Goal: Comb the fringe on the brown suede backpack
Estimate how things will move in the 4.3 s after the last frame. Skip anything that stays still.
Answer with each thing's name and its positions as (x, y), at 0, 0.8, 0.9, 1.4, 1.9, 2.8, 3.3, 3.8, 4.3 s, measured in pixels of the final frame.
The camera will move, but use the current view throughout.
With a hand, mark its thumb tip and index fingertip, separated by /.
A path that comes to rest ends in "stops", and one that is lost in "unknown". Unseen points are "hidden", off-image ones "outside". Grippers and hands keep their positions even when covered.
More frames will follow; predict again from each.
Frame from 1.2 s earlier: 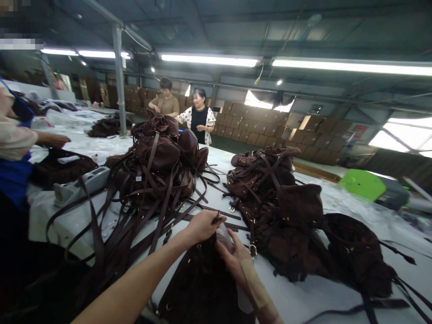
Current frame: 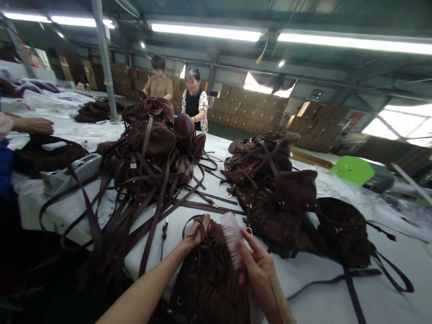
brown suede fringed backpack: (208, 274) (207, 270) (207, 270) (203, 266) (205, 271) hidden hidden (211, 287) (208, 277)
pale lilac plastic comb: (238, 252) (227, 266) (229, 267) (227, 265) hidden hidden hidden hidden (246, 287)
left hand: (211, 212)/(211, 228) (214, 280)/(223, 249) (208, 269)/(215, 249) (199, 254)/(203, 257) (215, 227)/(221, 228) unknown
right hand: (238, 246)/(235, 233) (228, 261)/(231, 254) (230, 262)/(233, 255) (232, 262)/(232, 252) unknown

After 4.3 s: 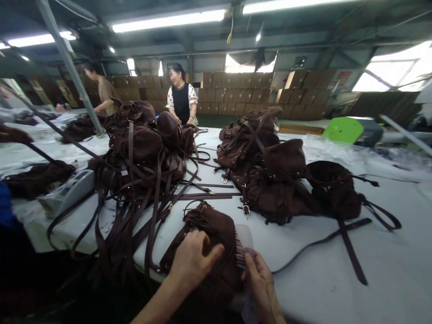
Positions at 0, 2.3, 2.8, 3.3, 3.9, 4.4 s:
brown suede fringed backpack: (208, 254) (198, 246) (193, 242) (203, 243) (196, 247) (196, 251)
pale lilac plastic comb: (246, 256) (256, 260) (228, 241) (245, 242) (251, 253) (255, 257)
left hand: (212, 239)/(203, 241) (223, 209)/(220, 218) (214, 214)/(214, 229) (206, 221)/(203, 227) (242, 248)/(241, 255) (246, 228)/(247, 229)
right hand: (245, 253)/(242, 254) (255, 265)/(248, 255) (225, 248)/(238, 229) (236, 247)/(244, 233) (247, 264)/(249, 236) (226, 240)/(222, 240)

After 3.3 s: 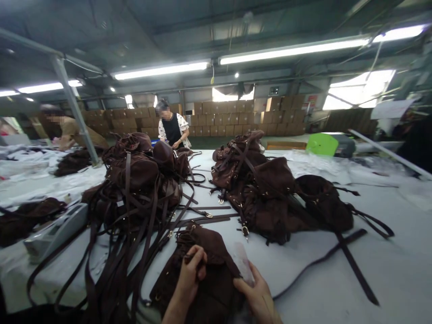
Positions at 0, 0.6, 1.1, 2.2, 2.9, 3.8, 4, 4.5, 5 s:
brown suede fringed backpack: (201, 274) (195, 280) (194, 284) (189, 273) (194, 271) (201, 272) stops
pale lilac plastic comb: (244, 268) (250, 280) (255, 283) (264, 290) (231, 255) (289, 275) (284, 287) (249, 262) (277, 242)
left hand: (203, 248)/(200, 255) (241, 275)/(241, 284) (242, 251)/(243, 252) (232, 245)/(233, 257) (272, 270)/(265, 283) (245, 247)/(246, 257) (245, 249)/(247, 261) (250, 262)/(253, 266) (247, 251)/(249, 262)
right hand: (236, 275)/(243, 258) (247, 292)/(247, 260) (224, 268)/(221, 268) (268, 288)/(256, 284) (244, 257)/(237, 253) (292, 300)/(288, 271) (281, 285)/(279, 277) (272, 278)/(254, 260) (294, 260)/(281, 248)

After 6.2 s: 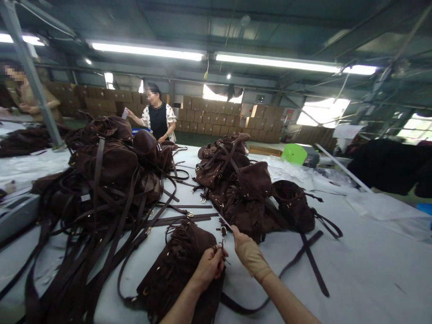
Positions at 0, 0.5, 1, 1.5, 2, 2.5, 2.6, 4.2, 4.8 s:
brown suede fringed backpack: (181, 272) (174, 275) (189, 268) (189, 270) (190, 273) (188, 277) (188, 278) (179, 272) (174, 272)
pale lilac plastic comb: (227, 224) (253, 266) (229, 276) (207, 285) (206, 286) (211, 270) (191, 282) (210, 287) (192, 288)
left hand: (224, 246)/(226, 254) (218, 271)/(219, 250) (168, 286)/(165, 267) (156, 315)/(159, 309) (173, 308)/(163, 302) (167, 314)/(166, 309) (168, 313)/(168, 309) (166, 234)/(167, 240) (154, 310)/(147, 314)
right hand: (239, 236)/(233, 226) (247, 280)/(245, 286) unknown

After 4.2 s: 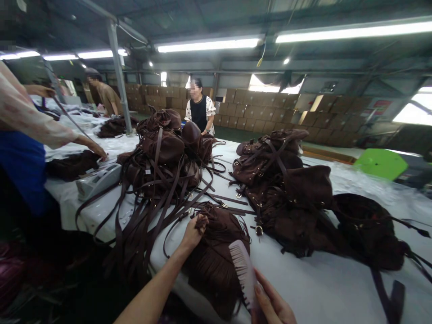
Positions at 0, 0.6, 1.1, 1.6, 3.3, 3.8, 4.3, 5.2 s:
brown suede fringed backpack: (215, 252) (210, 250) (209, 250) (207, 244) (216, 248) (218, 250) (217, 254) (209, 253)
pale lilac plastic comb: (244, 277) (225, 270) (217, 263) (209, 280) hidden hidden hidden (205, 262)
left hand: (206, 216)/(206, 222) (193, 273)/(186, 273) (204, 279)/(196, 296) (208, 241)/(206, 255) (213, 305)/(207, 297) (216, 308)/(213, 313) (216, 274)/(222, 300) (232, 278)/(223, 289)
right hand: (256, 281)/(248, 266) (235, 276)/(232, 263) (230, 273)/(226, 252) (212, 274)/(206, 266) unknown

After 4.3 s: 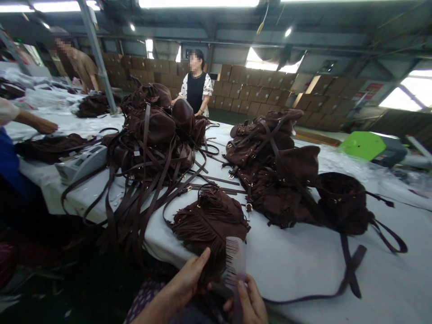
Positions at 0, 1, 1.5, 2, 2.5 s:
brown suede fringed backpack: (211, 229) (203, 228) (208, 228) (204, 226) (202, 225)
pale lilac plastic comb: hidden (200, 237) (219, 236) (211, 228) (219, 232)
left hand: (210, 246)/(215, 267) (224, 248)/(216, 258) (203, 207)/(202, 198) (220, 252)/(209, 223) (194, 227)/(198, 228)

